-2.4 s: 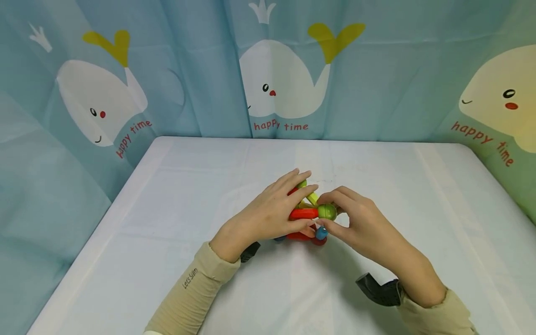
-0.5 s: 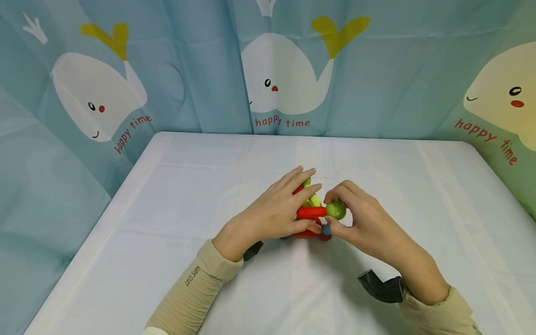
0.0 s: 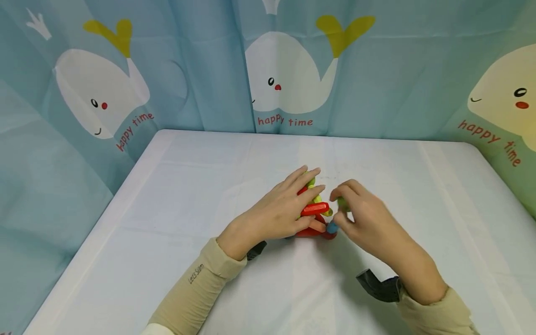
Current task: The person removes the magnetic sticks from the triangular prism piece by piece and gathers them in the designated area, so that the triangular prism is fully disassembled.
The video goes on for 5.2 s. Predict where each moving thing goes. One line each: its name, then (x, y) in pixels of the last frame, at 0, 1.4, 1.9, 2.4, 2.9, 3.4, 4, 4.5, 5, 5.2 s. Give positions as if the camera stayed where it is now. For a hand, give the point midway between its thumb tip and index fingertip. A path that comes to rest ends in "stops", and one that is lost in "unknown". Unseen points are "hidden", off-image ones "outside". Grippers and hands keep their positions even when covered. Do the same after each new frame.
green magnetic ball: (343, 203) (358, 189) (356, 177) (349, 169) (348, 158) stops
right hand: (350, 204) (360, 190) (361, 179) (358, 169) (356, 160) (358, 156) (353, 158) (357, 161) (362, 159) (361, 158)

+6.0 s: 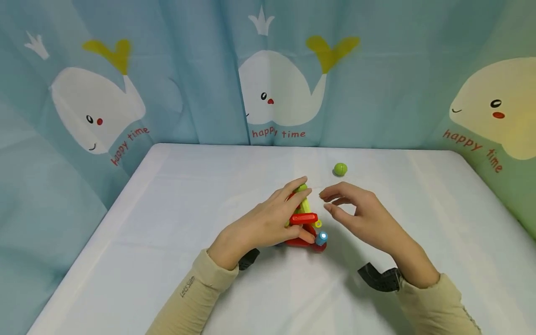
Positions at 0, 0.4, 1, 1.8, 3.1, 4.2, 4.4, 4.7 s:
short lime-green magnetic stick: (306, 205) (306, 205) (306, 205) (317, 198) (319, 199) (326, 193) (326, 193) (331, 193)
left hand: (320, 211) (320, 210) (316, 207) (316, 206) (315, 203) (312, 200) (317, 203) (318, 203)
right hand: (334, 204) (325, 221) (320, 210) (325, 200) (322, 200) (331, 195) (332, 195) (337, 194)

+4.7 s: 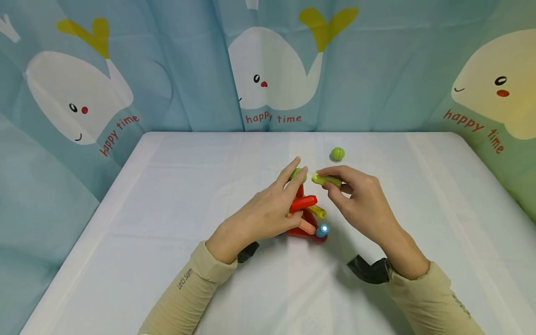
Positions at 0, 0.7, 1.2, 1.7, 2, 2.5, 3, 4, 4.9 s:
short lime-green magnetic stick: (327, 181) (353, 170) (354, 177) (349, 172) (346, 176) (348, 178) (348, 179) (350, 180) (345, 178)
left hand: (313, 192) (320, 217) (314, 215) (313, 199) stops
right hand: (334, 181) (361, 169) (363, 176) (357, 170) (355, 175) (357, 176) stops

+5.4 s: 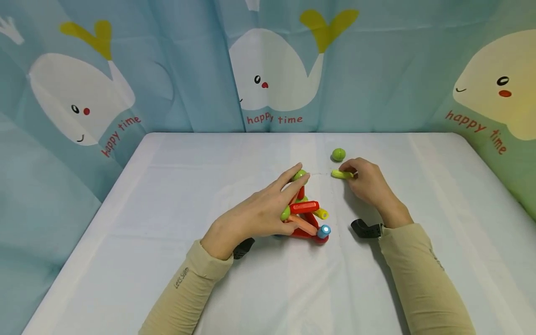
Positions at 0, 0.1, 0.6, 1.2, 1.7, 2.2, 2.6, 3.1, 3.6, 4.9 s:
short red magnetic stick: (305, 207) (305, 207) (305, 207) (305, 207) (305, 207) (309, 210) (310, 210) (314, 211) (347, 193) (340, 198)
left hand: (311, 198) (312, 199) (312, 199) (312, 198) (315, 198) (319, 196) (320, 197) (321, 202) stops
right hand: (358, 174) (357, 174) (358, 169) (348, 169) (326, 199) (312, 216) (311, 215) (314, 218) (347, 201) (342, 204)

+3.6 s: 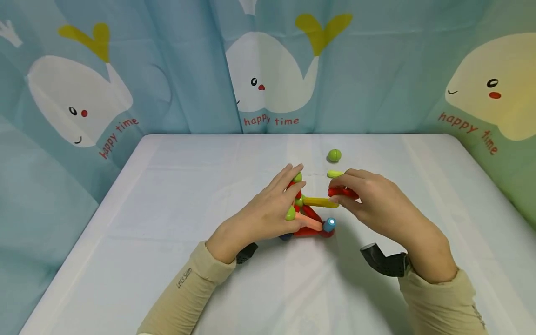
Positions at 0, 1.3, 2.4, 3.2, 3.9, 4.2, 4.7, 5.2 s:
short red magnetic stick: (343, 193) (336, 198) (350, 184) (349, 173) (342, 180) stops
right hand: (342, 200) (337, 204) (351, 189) (354, 176) (349, 182) (350, 184) stops

